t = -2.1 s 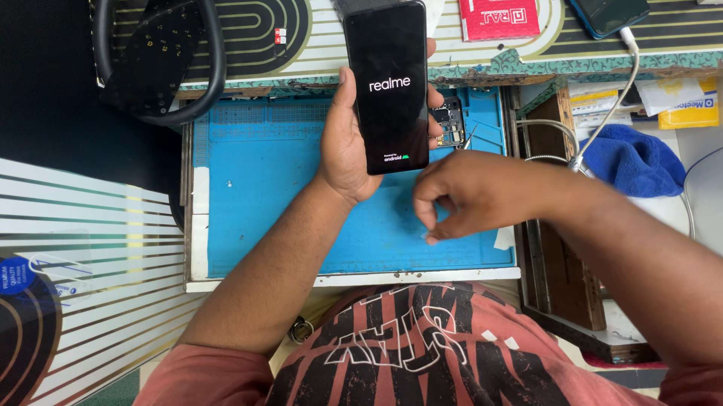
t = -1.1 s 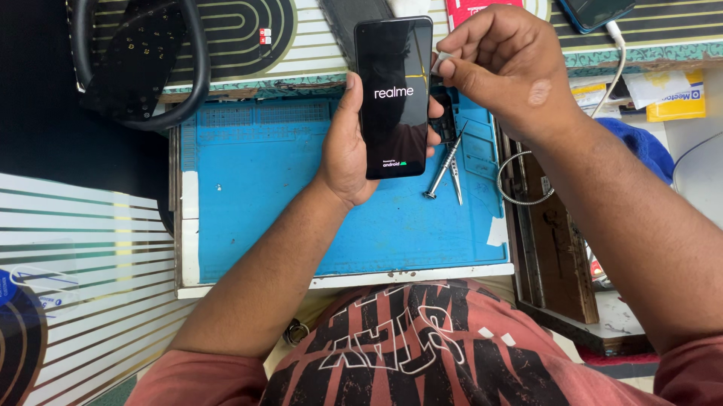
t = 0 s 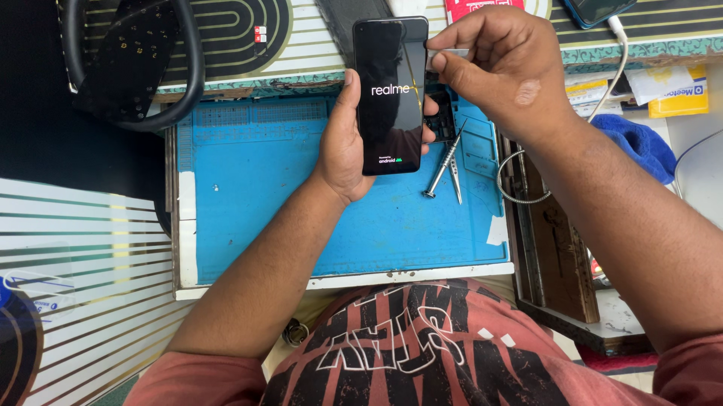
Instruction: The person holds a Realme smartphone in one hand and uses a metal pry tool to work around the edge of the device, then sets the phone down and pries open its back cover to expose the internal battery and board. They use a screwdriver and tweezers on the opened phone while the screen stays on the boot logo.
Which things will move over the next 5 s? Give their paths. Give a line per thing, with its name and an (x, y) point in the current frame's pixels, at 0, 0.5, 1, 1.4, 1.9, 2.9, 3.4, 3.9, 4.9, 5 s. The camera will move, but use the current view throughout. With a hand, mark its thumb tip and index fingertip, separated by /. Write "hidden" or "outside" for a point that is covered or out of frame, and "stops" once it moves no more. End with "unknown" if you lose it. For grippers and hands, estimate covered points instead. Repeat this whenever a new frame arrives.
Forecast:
right hand: (405, 37)/(410, 29) (407, 42)/(409, 36) (401, 46)/(403, 42) (404, 38)/(401, 30) (402, 34)/(404, 27) (397, 33)/(400, 29) (397, 33)/(401, 30) (395, 34)/(399, 33) (392, 25)/(398, 20) (393, 30)/(398, 27)

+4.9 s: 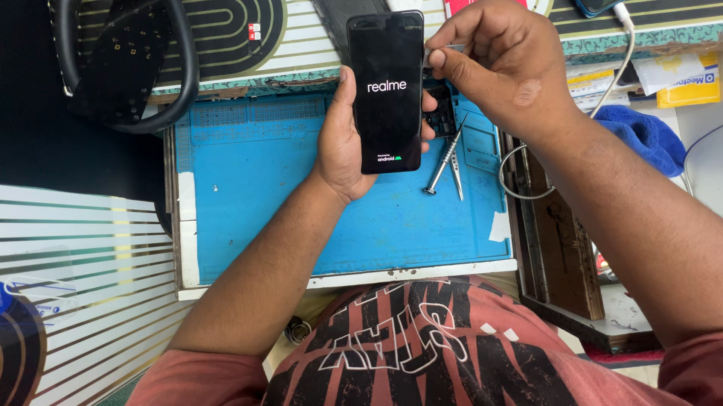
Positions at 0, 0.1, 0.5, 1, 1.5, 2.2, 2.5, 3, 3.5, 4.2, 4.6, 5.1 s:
right hand: (390, 26)/(396, 21) (391, 31)/(396, 28) (394, 32)/(398, 29) (391, 32)/(397, 27) (385, 24)/(391, 18) (379, 25)/(390, 19) (385, 27)/(392, 26) (378, 19)/(387, 15) (381, 27)/(393, 19) (371, 26)/(383, 17) (375, 33)/(384, 23) (380, 33)/(386, 18)

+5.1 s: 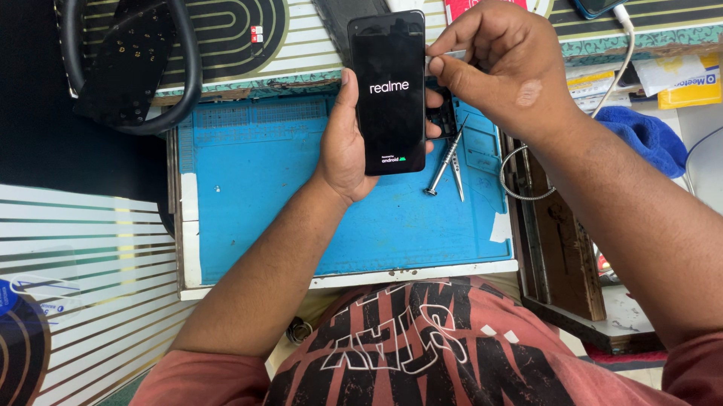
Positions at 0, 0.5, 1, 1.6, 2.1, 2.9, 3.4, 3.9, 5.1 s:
thin metal pry blade: (445, 60) (445, 66) (445, 76) (446, 85) (447, 91) (445, 93) (444, 95) (443, 100) (441, 118)
left hand: (342, 47)/(437, 51) (345, 50)/(436, 52) (344, 51)/(436, 59) (343, 53)/(430, 50) (347, 63)/(427, 72) (342, 61)/(401, 43) (342, 61)/(413, 58) (339, 66)/(407, 54) (330, 71)/(411, 68)
right hand: (382, 33)/(387, 17) (382, 45)/(385, 35) (381, 61)/(385, 50) (381, 77)/(381, 63) (380, 87)/(389, 70) (378, 86)/(393, 77) (377, 93)/(393, 82) (380, 99)/(393, 87) (384, 121)/(398, 108)

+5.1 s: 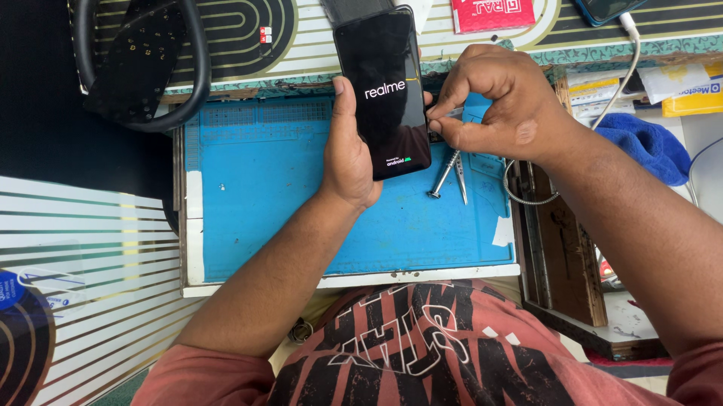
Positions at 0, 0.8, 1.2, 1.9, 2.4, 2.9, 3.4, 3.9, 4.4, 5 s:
black Realme smartphone: (385, 94) (383, 93) (384, 91) (383, 92) (380, 92) (381, 91) (380, 90) (407, 102) (425, 120) (433, 136)
thin metal pry blade: (446, 116) (445, 109) (449, 103) (446, 115) (444, 121) (444, 125) (449, 114) (465, 71) (499, 27) (489, 61)
left hand: (334, 69)/(415, 65) (332, 66)/(415, 61) (332, 62)/(415, 56) (333, 65)/(414, 60) (330, 69)/(411, 65) (330, 69)/(409, 60) (329, 65)/(412, 62) (361, 65)/(443, 66) (386, 85)/(461, 105) (399, 111)/(463, 121)
right hand: (388, 119)/(402, 106) (387, 112)/(400, 99) (388, 100)/(404, 86) (394, 115)/(406, 105) (398, 130)/(403, 116) (399, 139)/(400, 121) (398, 122)/(403, 107) (413, 16)/(425, 2) outside (459, 44)/(426, 45)

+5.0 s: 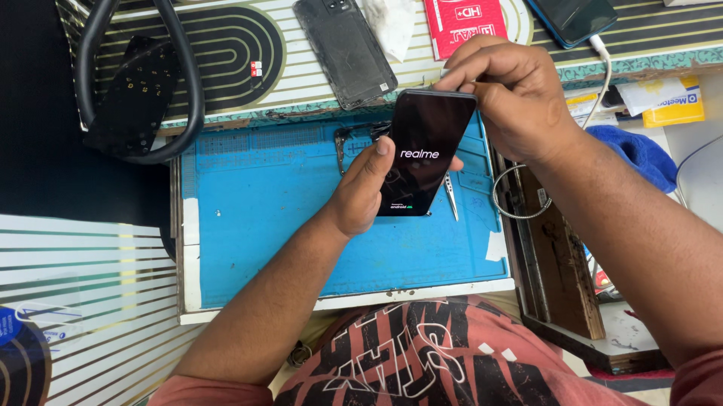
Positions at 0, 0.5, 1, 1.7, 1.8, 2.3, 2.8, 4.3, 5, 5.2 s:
black Realme smartphone: (420, 155) (421, 161) (427, 166) (415, 145) (411, 141) (395, 128) (381, 119) stops
thin metal pry blade: (465, 86) hidden hidden hidden (459, 83) (461, 27) (474, 47) (502, 35) hidden hidden
left hand: (386, 133)/(449, 139) (390, 145)/(449, 145) (394, 155)/(449, 149) (367, 116)/(446, 123) (360, 112)/(439, 118) (344, 102)/(423, 96) (327, 96)/(407, 81) stops
right hand: (438, 71)/(406, 73) (411, 85)/(395, 83) (416, 95)/(393, 94) (427, 79)/(400, 51) (433, 79)/(402, 42) (465, 52)/outside (467, 51)/(450, 30) (463, 12)/(471, 16) (457, 10)/(463, 10) outside/(474, 1)

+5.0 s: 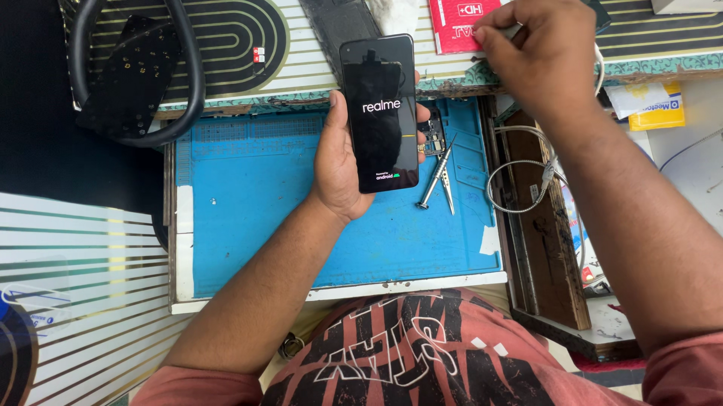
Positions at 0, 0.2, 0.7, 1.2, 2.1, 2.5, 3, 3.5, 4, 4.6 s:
black Realme smartphone: (382, 113) (381, 113) (380, 114) (379, 114) (379, 110) (369, 103) (404, 100) (438, 151) (442, 157) (444, 160)
thin metal pry blade: hidden hidden hidden (525, 23) (497, 17) hidden hidden hidden hidden hidden
left hand: (331, 85)/(408, 74) (331, 85)/(410, 73) (330, 85)/(406, 74) (328, 86)/(405, 74) (324, 83)/(406, 73) (312, 79)/(397, 64) (380, 115)/(420, 80) (457, 198)/(456, 111) (454, 204)/(465, 119) (450, 208)/(467, 125)
right hand: (461, 7)/(466, 8) outside (503, 26)/(459, 19) outside (463, 44)/(467, 38) (465, 40)/(476, 36) (467, 21)/(470, 34) (468, 21)/(475, 34) (462, 24)/(469, 36) (456, 27)/(462, 38)

